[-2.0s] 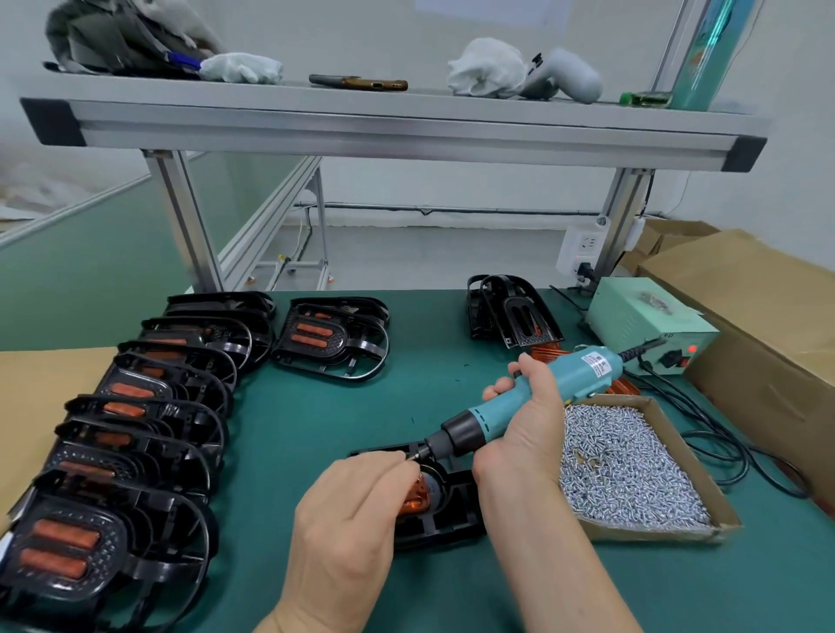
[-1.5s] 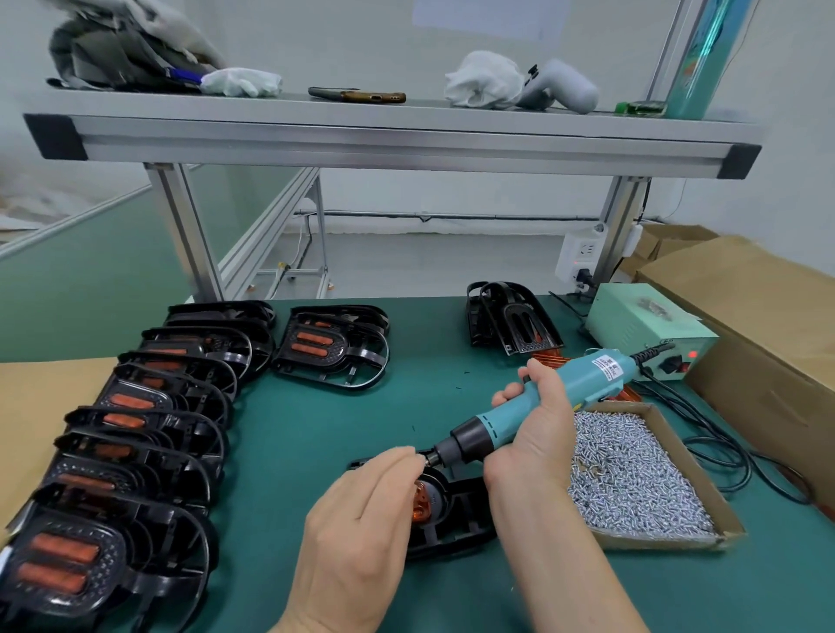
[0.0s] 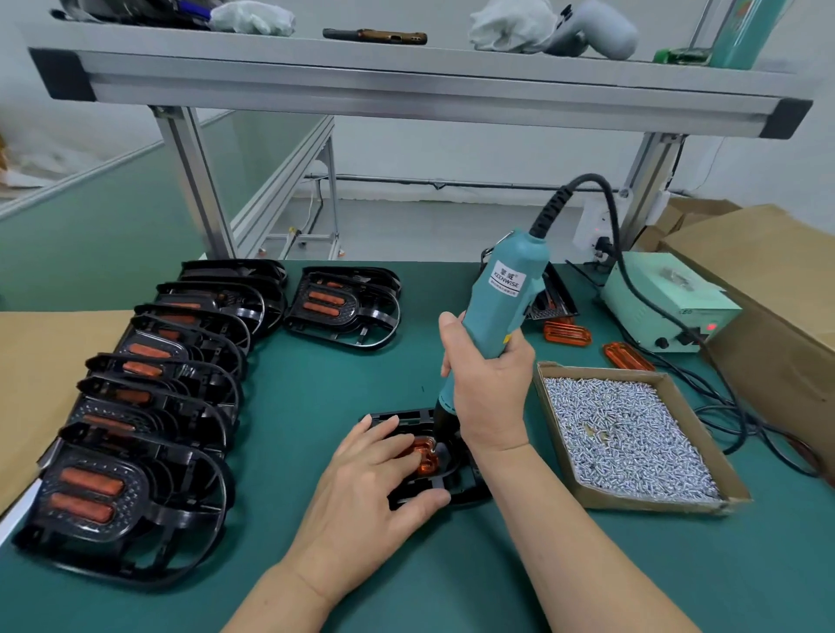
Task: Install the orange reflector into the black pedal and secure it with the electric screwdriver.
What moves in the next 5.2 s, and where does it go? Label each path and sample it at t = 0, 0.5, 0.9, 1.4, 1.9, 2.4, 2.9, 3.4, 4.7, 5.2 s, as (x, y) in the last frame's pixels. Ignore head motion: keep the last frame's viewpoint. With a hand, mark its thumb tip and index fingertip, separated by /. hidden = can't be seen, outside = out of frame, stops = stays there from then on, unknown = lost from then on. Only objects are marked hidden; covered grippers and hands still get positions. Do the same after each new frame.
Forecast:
teal electric screwdriver: (488, 326) (508, 334) (570, 305) (595, 364) (593, 362) (593, 362) (593, 362) (593, 362) (570, 339) (564, 337)
left hand: (446, 489)/(425, 456) (446, 489)/(426, 458) (447, 492)/(426, 458) (446, 491)/(425, 457) (441, 484)/(427, 454) (426, 459)/(425, 440) (443, 448)/(457, 434) (428, 421)/(438, 422) (419, 455)/(418, 432) (422, 453)/(417, 432)
right hand: (447, 314)/(458, 339) (468, 311)/(475, 334) (576, 262)/(567, 279) (602, 333)/(599, 357) (588, 411)/(598, 406) (594, 384)/(603, 401) (552, 384)/(555, 381) (448, 394)/(445, 390) (534, 290)/(550, 307) (526, 292)/(540, 312)

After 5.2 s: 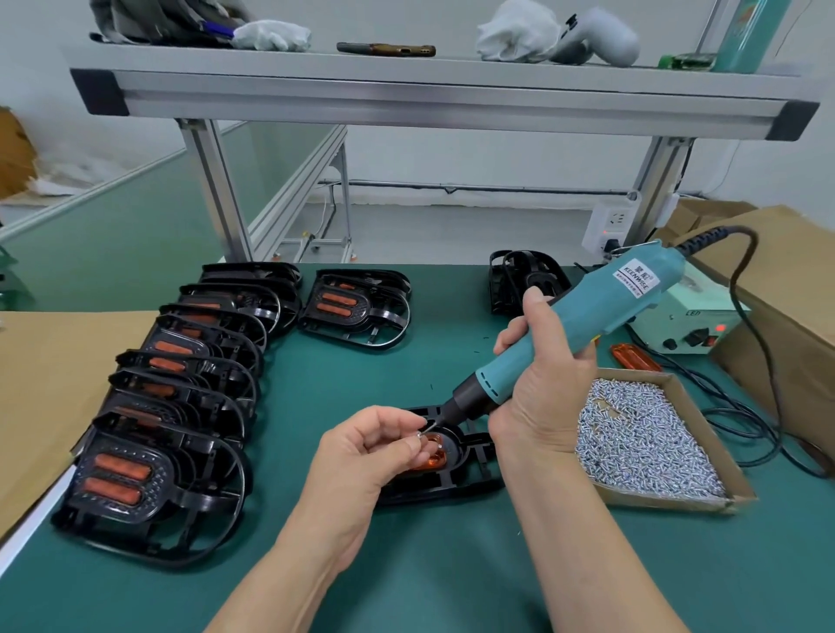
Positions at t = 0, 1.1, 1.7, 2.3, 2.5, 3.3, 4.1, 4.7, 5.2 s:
teal electric screwdriver: (564, 333) (455, 310) (437, 316) (431, 321) (424, 318) (466, 307) (582, 376) stops
black pedal with orange reflector: (440, 457) (433, 457) (431, 454) (433, 453) (434, 450) (441, 455) (454, 449) (412, 399) (395, 338)
left hand: (428, 445)/(424, 425) (426, 513)/(354, 380) (421, 506)/(346, 377) (429, 508)/(359, 370) (430, 505)/(367, 364) (427, 509)/(365, 371) (445, 509)/(445, 457) (390, 475)/(407, 430) (372, 359)/(372, 347)
right hand: (528, 291)/(541, 309) (415, 293)/(429, 307) (397, 305)/(411, 321) (393, 307)/(405, 325) (384, 314)/(404, 338) (420, 285)/(433, 297) (577, 345)/(593, 360) (571, 357)/(582, 342) (569, 357)/(578, 342)

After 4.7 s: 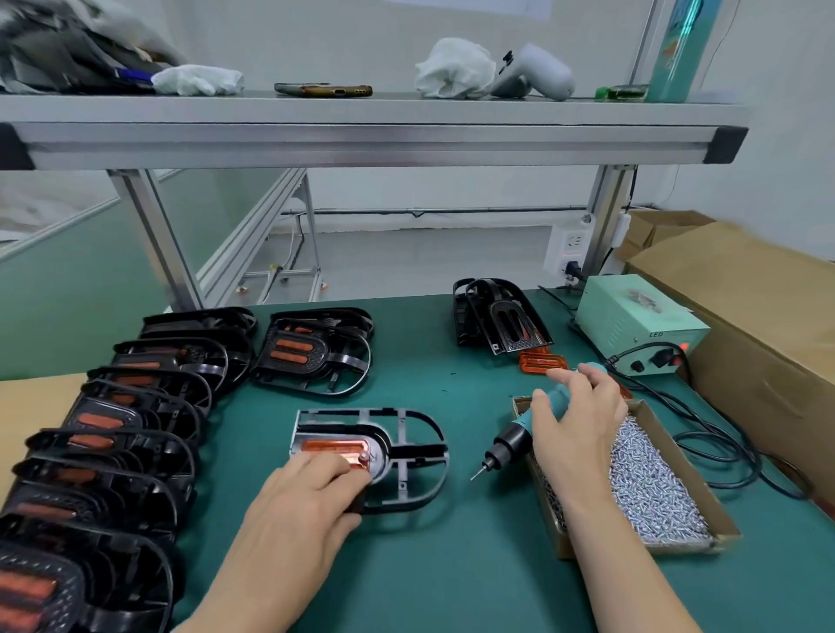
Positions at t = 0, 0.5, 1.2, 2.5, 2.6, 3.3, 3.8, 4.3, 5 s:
black pedal with orange reflector: (370, 459) (349, 394) (310, 384) (298, 390) (287, 390) stops
black pedal: (510, 317) (510, 317) (510, 317) (489, 297) (475, 294) (385, 325) (389, 452) (382, 491) (371, 534)
orange reflector: (543, 364) (543, 364) (543, 364) (543, 364) (543, 364) (543, 364) (533, 361) (523, 368) (377, 437)
left hand: (353, 547)/(368, 494) (325, 416)/(327, 401) (299, 333)/(310, 333) (337, 339)/(341, 317) (360, 346)/(357, 327) (385, 384)/(374, 370) (341, 513)/(358, 498) (354, 539)/(366, 521) (355, 500)/(324, 428)
right hand: (539, 392)/(548, 375) (537, 393)/(544, 376) (534, 393)/(542, 376) (480, 339)/(512, 300) (460, 337)/(498, 294) (363, 417)/(363, 356) (533, 359)/(546, 346) (540, 382)/(540, 369) (388, 466)/(398, 408)

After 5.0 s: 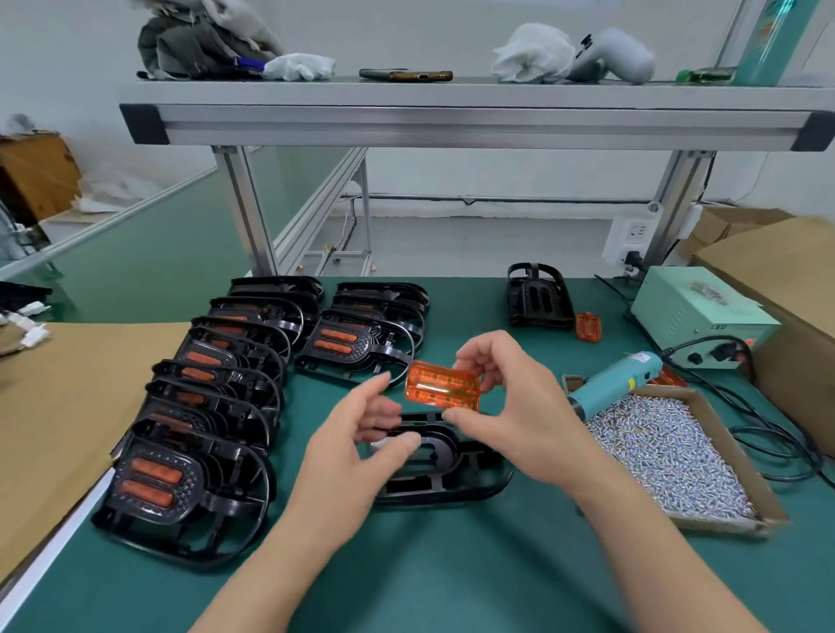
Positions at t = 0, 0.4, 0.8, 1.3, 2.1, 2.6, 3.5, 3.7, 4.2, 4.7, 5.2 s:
teal electric screwdriver: (603, 389) (603, 389) (603, 389) (603, 389) (603, 389) (597, 394) (672, 400) (678, 398) (675, 398) (648, 367) (594, 361)
orange reflector: (442, 386) (428, 418) (425, 420) (399, 447) (404, 458) (408, 453) (416, 443) stops
left hand: (417, 442)/(393, 378) (412, 440)/(409, 385) (408, 442)/(404, 389) (351, 434)/(369, 415) (382, 440)/(393, 441) (494, 399)/(501, 395) (606, 438)/(600, 431) (599, 430)/(599, 430) (608, 425)/(611, 430) (533, 447)/(535, 434) (473, 440)/(475, 425)
right hand: (448, 416)/(460, 365) (435, 443)/(447, 388) (432, 442)/(440, 394) (402, 456)/(407, 437) (464, 385)/(462, 380) (590, 377)/(635, 376) (666, 352)/(644, 363) (678, 352)/(640, 358) (667, 352)/(640, 361) (632, 321)/(629, 327) (575, 321)/(586, 327)

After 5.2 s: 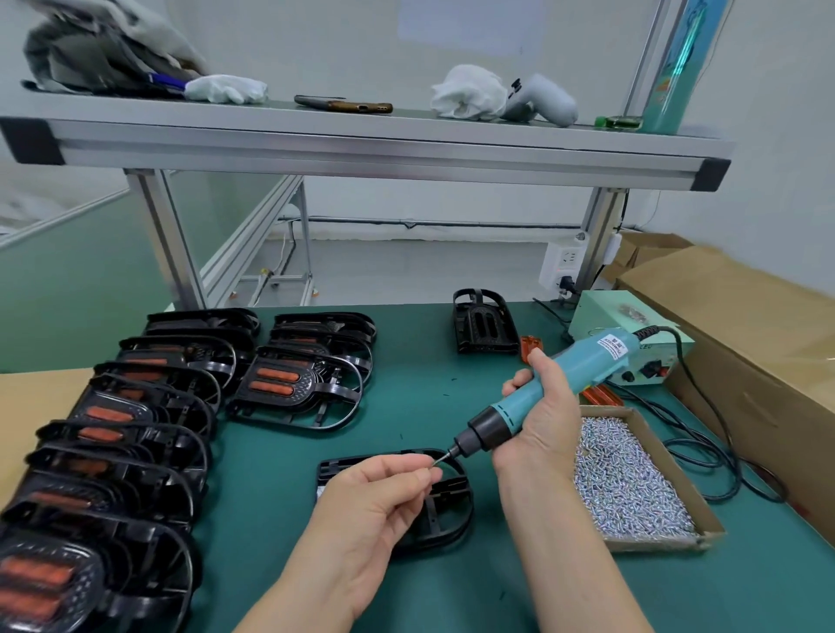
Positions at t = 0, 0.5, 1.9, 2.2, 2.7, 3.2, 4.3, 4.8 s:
teal electric screwdriver: (545, 390) (529, 394) (495, 367) (459, 370) (447, 372) (441, 366) (563, 409) (566, 416)
left hand: (431, 486)/(433, 467) (410, 480)/(423, 469) (421, 528)/(364, 466) (422, 526)/(370, 502) (415, 523)/(376, 512) (417, 519)/(377, 517) (415, 520)/(372, 526) (389, 506)/(375, 523)
right hand: (524, 350)/(535, 355) (507, 356)/(523, 361) (455, 345)/(466, 351) (422, 356)/(433, 362) (405, 362)/(418, 366) (400, 362)/(415, 374) (561, 377)/(561, 399) (573, 459)/(574, 458)

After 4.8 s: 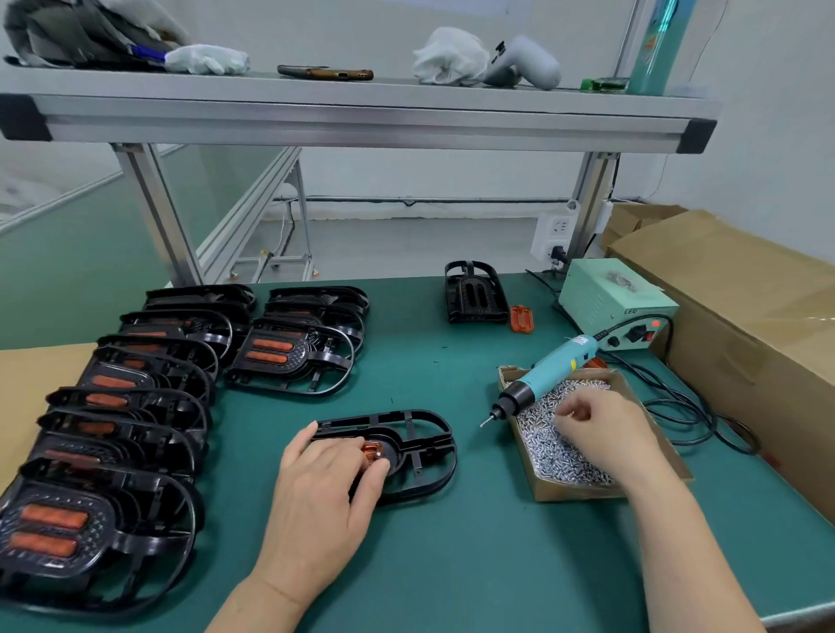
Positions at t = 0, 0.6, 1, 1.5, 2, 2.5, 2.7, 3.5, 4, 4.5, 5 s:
teal electric screwdriver: (545, 376) (545, 376) (545, 376) (545, 376) (545, 376) (542, 373) (541, 372) (456, 340) (442, 337) (441, 344) (438, 336)
left hand: (377, 459)/(366, 476) (384, 467)/(379, 456) (366, 455)/(364, 456) (359, 452)/(358, 456) (353, 452)/(351, 477) (355, 453)/(362, 454) (351, 450)/(357, 450) (334, 441)/(344, 447) (321, 439)/(337, 444) (326, 441)/(336, 443) (363, 470)/(298, 399)
right hand: (556, 417)/(556, 416) (518, 381)/(529, 408) (363, 430)/(384, 460) (360, 437)/(383, 467) (511, 349)/(543, 348) (525, 361)/(540, 375) (526, 358)/(533, 372) (436, 287)/(422, 288) (416, 294)/(433, 309) (419, 300)/(434, 320) (407, 301)/(426, 317)

